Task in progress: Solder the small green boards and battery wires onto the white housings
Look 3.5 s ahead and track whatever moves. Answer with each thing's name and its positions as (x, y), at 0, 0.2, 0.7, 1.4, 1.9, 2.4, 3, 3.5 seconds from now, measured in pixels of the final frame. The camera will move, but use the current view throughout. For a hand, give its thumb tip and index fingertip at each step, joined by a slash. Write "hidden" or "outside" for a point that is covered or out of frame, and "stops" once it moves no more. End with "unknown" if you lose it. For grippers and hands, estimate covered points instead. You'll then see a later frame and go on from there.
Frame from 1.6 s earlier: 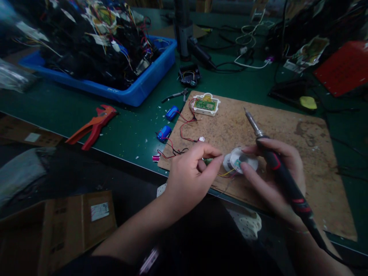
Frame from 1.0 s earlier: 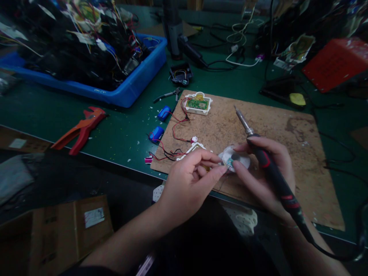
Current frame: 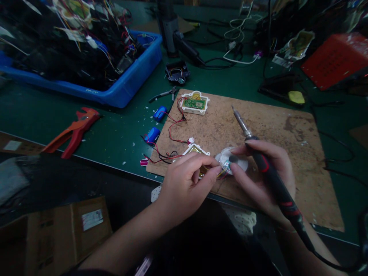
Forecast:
black and red soldering iron: (266, 168) (266, 168) (268, 167) (301, 173) (292, 175) stops
right hand: (231, 169)/(247, 142) (231, 169)/(248, 142) (233, 169)/(253, 140) (304, 157)/(295, 159) (293, 161)/(288, 173) (292, 161)/(287, 173) (296, 162)/(289, 174) (298, 163)/(290, 174)

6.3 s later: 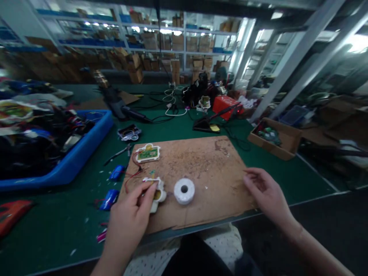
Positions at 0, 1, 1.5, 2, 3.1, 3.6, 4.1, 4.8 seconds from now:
small green board with wires: (153, 174) hidden hidden (167, 163) (165, 165) (162, 166) stops
white housing with circuit board: (153, 192) hidden hidden (162, 173) (156, 191) stops
right hand: (244, 177)/(245, 172) (276, 131)/(280, 130) unknown

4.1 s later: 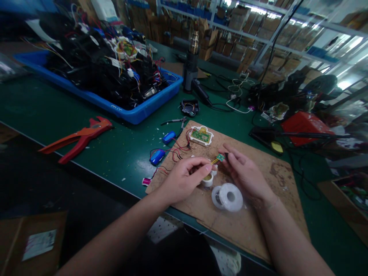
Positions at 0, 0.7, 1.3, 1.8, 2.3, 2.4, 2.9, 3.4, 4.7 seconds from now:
small green board with wires: (221, 158) (220, 158) (221, 163) (218, 160) (219, 161) (216, 159) (217, 168) (217, 165) (216, 164)
black heat-shrink sleeve: (227, 156) (228, 159) (238, 163) (231, 152) (209, 152) (209, 152) (206, 150) (228, 155) (242, 159)
left hand: (214, 166)/(216, 173) (213, 167)/(215, 173) (214, 168)/(216, 174) (213, 165)/(215, 170) (211, 166)/(215, 169) (208, 163)/(210, 170) (211, 177)/(208, 186) (212, 174)/(210, 184) (213, 172)/(210, 181)
right hand: (227, 155)/(224, 145) (222, 160)/(223, 146) (239, 149)/(226, 159) (231, 155)/(225, 150) (220, 162)/(214, 154) (219, 162)/(214, 154) (202, 153)/(211, 154) (222, 157)/(230, 158) (241, 155)/(237, 157)

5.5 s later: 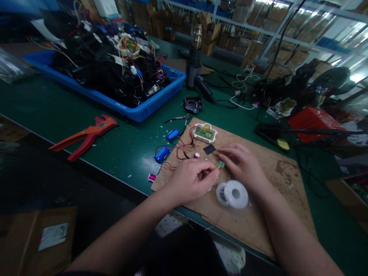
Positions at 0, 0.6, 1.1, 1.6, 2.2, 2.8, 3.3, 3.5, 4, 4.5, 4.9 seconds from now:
small green board with wires: (221, 164) (219, 164) (220, 164) (221, 162) (224, 160) (225, 158) (225, 160) (224, 160) (223, 157) (222, 154) (221, 152)
white housing with circuit board: hidden hidden hidden hidden (210, 179) (211, 178) (212, 180) (212, 180) (210, 175) (207, 170) (211, 172)
black heat-shrink sleeve: (209, 150) (214, 151) (229, 148) (228, 149) (231, 150) (230, 152) (230, 153) (230, 153) (224, 159) (224, 162) (221, 168)
left hand: (217, 173)/(214, 180) (216, 173)/(211, 182) (217, 172)/(212, 181) (216, 172)/(211, 181) (215, 164)/(216, 176) (216, 164)/(215, 173) (215, 166)/(211, 176) (216, 166)/(212, 176) (221, 170)/(219, 164) (215, 173)/(209, 175) (219, 179)/(216, 165)
right hand: (220, 156)/(216, 151) (212, 156)/(213, 149) (229, 152)/(223, 146) (228, 152)/(222, 147) (231, 149)/(223, 148) (232, 152)/(223, 149) (233, 152)/(224, 149) (233, 153)/(224, 149) (226, 160)/(215, 152) (226, 164)/(214, 156) (222, 173)/(211, 165)

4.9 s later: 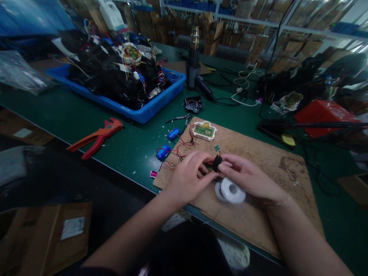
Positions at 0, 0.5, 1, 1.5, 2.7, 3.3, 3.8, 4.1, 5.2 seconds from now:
small green board with wires: (217, 148) (214, 147) hidden hidden (263, 209) (234, 192) (251, 206) (260, 205) (260, 205)
white housing with circuit board: (208, 168) (216, 163) (232, 153) outside (257, 180) (252, 175) (256, 179) (257, 184) (257, 184)
blue battery pack: (164, 153) (164, 153) (207, 163) (294, 185) (287, 171) stops
black heat-shrink sleeve: (217, 163) (229, 157) (261, 140) hidden hidden hidden hidden hidden hidden
black plastic housing with wires: (193, 104) (193, 104) (193, 104) (193, 104) (193, 104) (193, 104) (193, 104) (194, 105) (184, 179)
left hand: (216, 174)/(213, 161) (216, 160)/(214, 163) (275, 112)/(267, 127) outside/(335, 132) (224, 200)/(229, 176) (226, 196)/(226, 181) (192, 155)/(193, 143) (188, 109)/(192, 97) (181, 203)/(174, 188)
right hand: (218, 168)/(208, 161) (215, 176)/(208, 172) (232, 175)/(236, 142) outside (263, 202)/(250, 191) (256, 198)/(238, 182) (253, 201)/(245, 183) (267, 194)/(285, 174) (183, 188)/(187, 178)

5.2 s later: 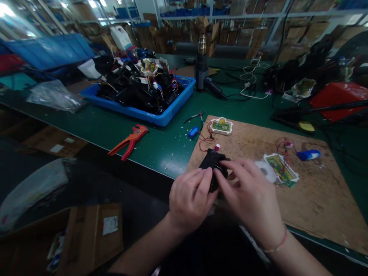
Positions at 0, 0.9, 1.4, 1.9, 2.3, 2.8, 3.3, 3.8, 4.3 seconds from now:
small green board with wires: (290, 183) (290, 183) (290, 183) (290, 183) (290, 183) (290, 183) (285, 183) (269, 176) (274, 176)
left hand: (217, 186)/(215, 169) (211, 183)/(208, 162) (210, 176)/(208, 149) (231, 223)/(235, 221) (245, 199)/(254, 184) (234, 183)/(242, 172) (252, 185)/(261, 181) (252, 176)/(257, 172) (250, 176)/(253, 178)
right hand: (218, 171)/(219, 164) (279, 208)/(281, 207) (319, 201)/(328, 203) (319, 201)/(330, 202) (315, 203)/(325, 204) (311, 204)/(320, 207) (293, 187)/(285, 176) (278, 180)/(263, 167) (276, 179)/(262, 163)

